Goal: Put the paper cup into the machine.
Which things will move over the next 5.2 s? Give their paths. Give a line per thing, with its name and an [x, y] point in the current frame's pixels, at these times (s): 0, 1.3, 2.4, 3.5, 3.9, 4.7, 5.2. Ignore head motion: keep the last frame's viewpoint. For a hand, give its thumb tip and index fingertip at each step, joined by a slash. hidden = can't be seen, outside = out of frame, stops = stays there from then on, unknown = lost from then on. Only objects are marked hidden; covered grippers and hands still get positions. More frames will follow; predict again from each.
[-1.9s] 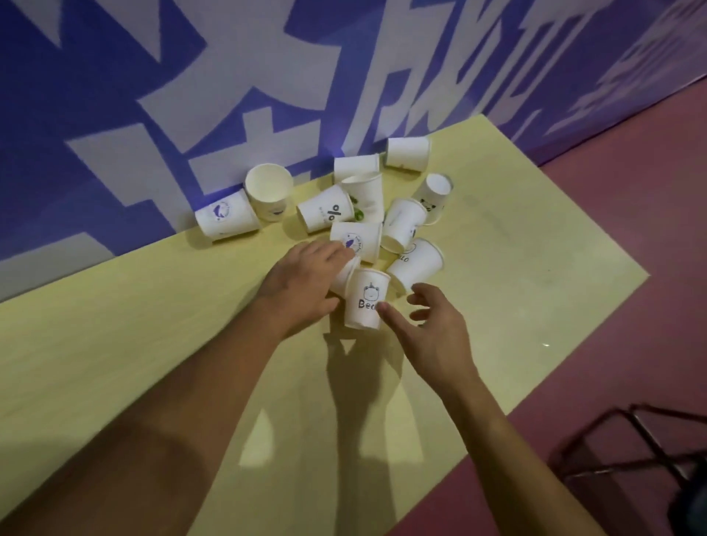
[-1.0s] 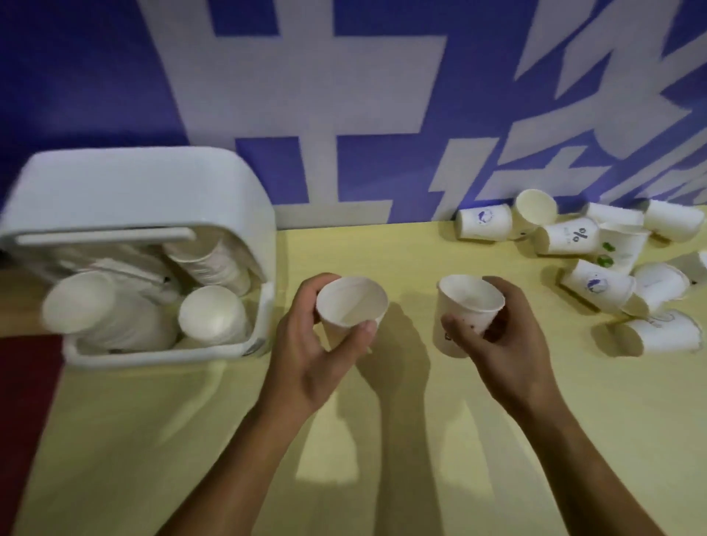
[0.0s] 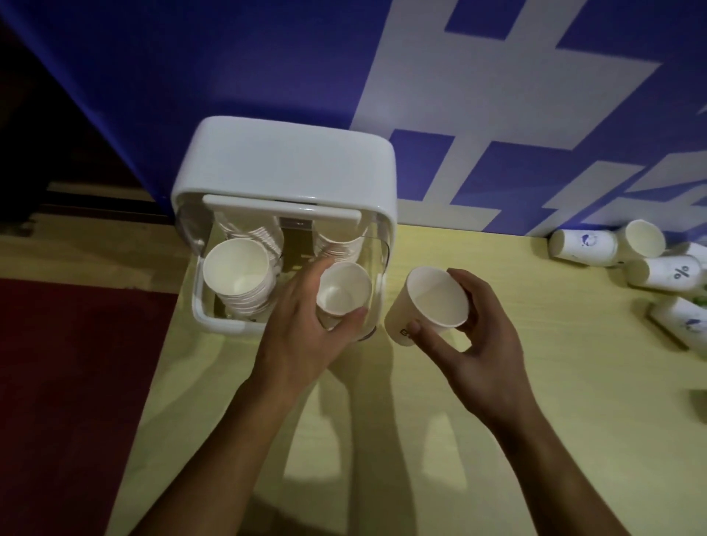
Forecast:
white paper cup with bear drawing: [426, 305] [339, 294] hidden [340, 293] [340, 293] hidden hidden
white paper cup with blue logo: [683, 323] [683, 323] [699, 330] [522, 336] [367, 348] [276, 331] [345, 272]
white paper cup with blue logo: outside outside outside outside [493, 306] [340, 292] hidden
left hand: [365, 311]/[337, 262] [314, 285]/[327, 266] outside [581, 352]/[533, 308] [400, 378]/[357, 315] [299, 362]/[261, 298] [377, 299]/[328, 227]
right hand: [411, 327]/[445, 276] [324, 314]/[356, 268] outside outside [478, 314]/[508, 281] [318, 321]/[350, 268] [336, 319]/[357, 241]

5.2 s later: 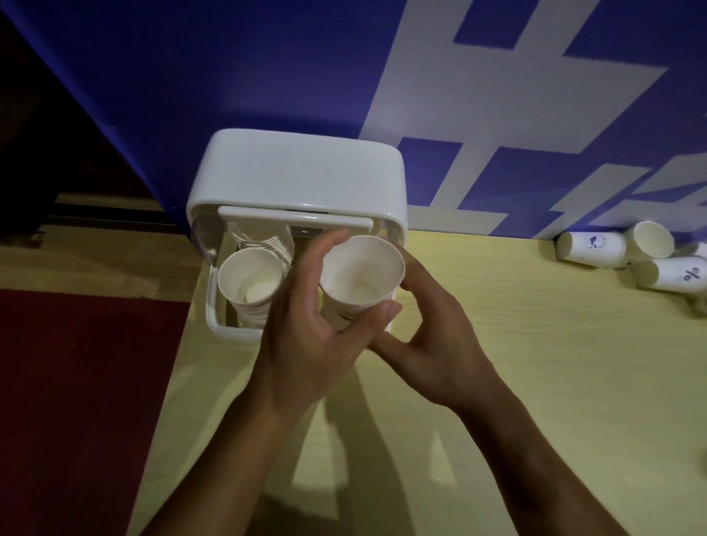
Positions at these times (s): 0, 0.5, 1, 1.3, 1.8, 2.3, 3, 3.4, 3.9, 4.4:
white paper cup with blue logo: [360, 279] [361, 289] [354, 298] [348, 295] [348, 295] [348, 295] [348, 295] [348, 295] [348, 295] hidden
white paper cup with blue logo: [591, 248] [591, 248] [591, 248] [591, 248] [591, 248] [595, 256] [560, 287] [445, 325] [312, 331] [284, 325]
white paper cup with green leaves: outside outside outside outside outside outside outside [552, 303] [389, 276] [365, 284]
left hand: [393, 304]/[344, 234] [378, 297]/[352, 256] [372, 309]/[344, 265] [400, 317]/[367, 266] [640, 307]/[631, 255] [598, 273]/[600, 241] [590, 313]/[552, 269] [478, 352]/[440, 301] [341, 356]/[309, 296] [315, 350]/[274, 291]
right hand: [353, 324]/[373, 247] [355, 313]/[367, 269] [347, 324]/[361, 281] [407, 335]/[427, 285] outside outside outside [549, 310]/[569, 267] [364, 309]/[402, 251] [340, 308]/[378, 260]

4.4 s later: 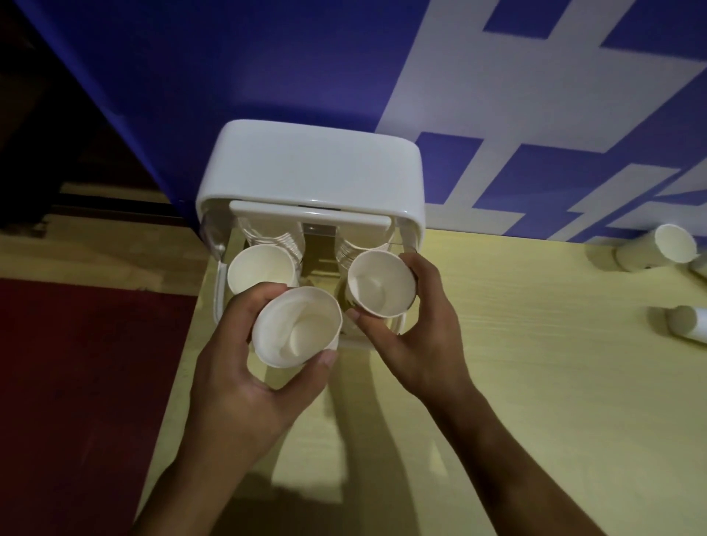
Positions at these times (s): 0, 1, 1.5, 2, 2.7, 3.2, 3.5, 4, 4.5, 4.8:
white paper cup with blue logo: [297, 327] [372, 279] [368, 287] [367, 295] hidden hidden hidden [368, 284] [368, 284] hidden
white paper cup with cream interior: [656, 248] [656, 248] [656, 248] [656, 248] [656, 248] [663, 245] [633, 276] [514, 300] [354, 319] [304, 314]
white paper cup with percent sign: [689, 323] [689, 323] [689, 323] [689, 323] [689, 323] [689, 323] [683, 301] [622, 285] [440, 279] [399, 264]
left hand: [330, 354]/[288, 291] [403, 306]/[363, 241] [388, 307]/[358, 251] [392, 318]/[354, 254] [686, 302]/[665, 250] [700, 258]/[651, 232] [674, 291]/[624, 253] [540, 310]/[506, 273] [384, 350]/[344, 276] [332, 347]/[288, 264]
right hand: [353, 310]/[394, 260] [370, 304]/[396, 239] [366, 309]/[377, 267] [366, 325]/[395, 276] outside outside outside/[700, 306] [623, 275]/[646, 266] [425, 305]/[460, 247] [376, 292]/[418, 230]

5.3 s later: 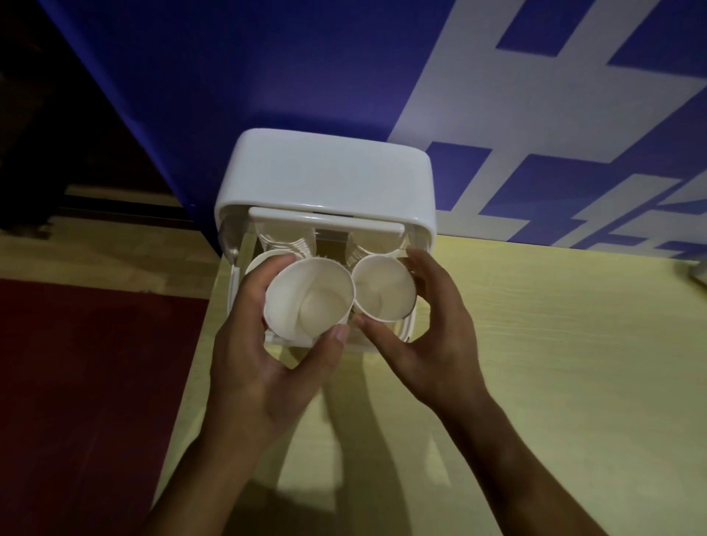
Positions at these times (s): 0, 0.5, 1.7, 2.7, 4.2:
white paper cup with cream interior: [309, 300] [309, 292] [372, 285] [379, 296] [379, 296]
white paper cup with percent sign: [383, 290] [370, 295] hidden hidden hidden
left hand: [340, 327]/[294, 256] [342, 323]/[295, 251] [392, 307]/[359, 247] [414, 347]/[371, 272] outside
right hand: [361, 318]/[404, 261] [344, 323]/[378, 269] [376, 314]/[389, 268] [436, 353]/[473, 293] outside

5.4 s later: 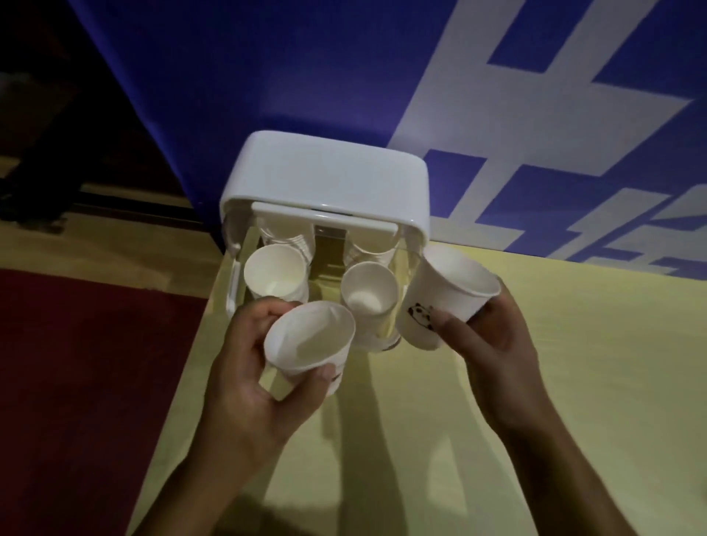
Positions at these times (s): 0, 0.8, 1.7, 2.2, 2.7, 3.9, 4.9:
white paper cup with blue logo: [312, 344] [284, 285] [378, 276] [373, 287] stops
white paper cup with panda print: [445, 296] [364, 286] hidden hidden hidden hidden hidden
left hand: [329, 368]/[296, 310] [303, 302]/[269, 243] [400, 292]/[366, 237] [392, 296]/[363, 251] [394, 324]/[350, 257] outside outside
right hand: [430, 314]/[443, 271] [354, 318]/[390, 266] [368, 304]/[385, 259] [356, 310]/[376, 271] [383, 337]/[421, 287] outside outside

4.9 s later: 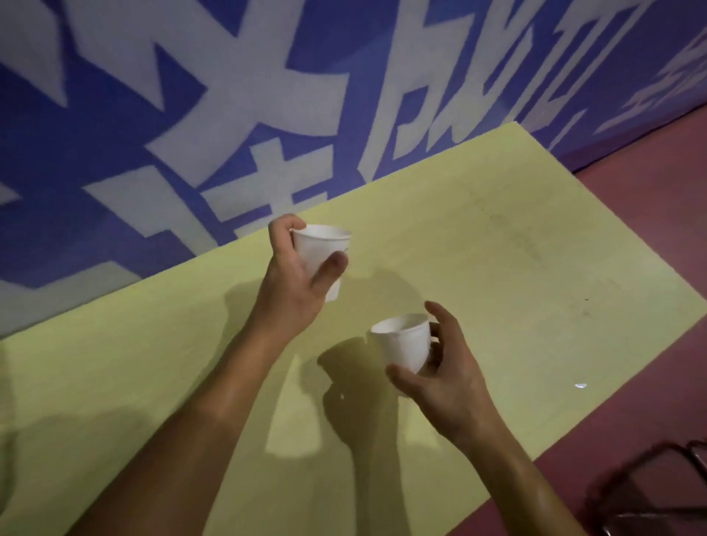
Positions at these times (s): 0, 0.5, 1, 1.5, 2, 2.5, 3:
white paper cup with small print: [320, 256] outside outside outside outside outside outside
white paper cup with HELLO smiley: [401, 344] outside outside outside outside outside hidden
left hand: [351, 251]/[307, 227] outside outside outside outside outside outside
right hand: [389, 370]/[422, 300] outside outside outside outside outside outside

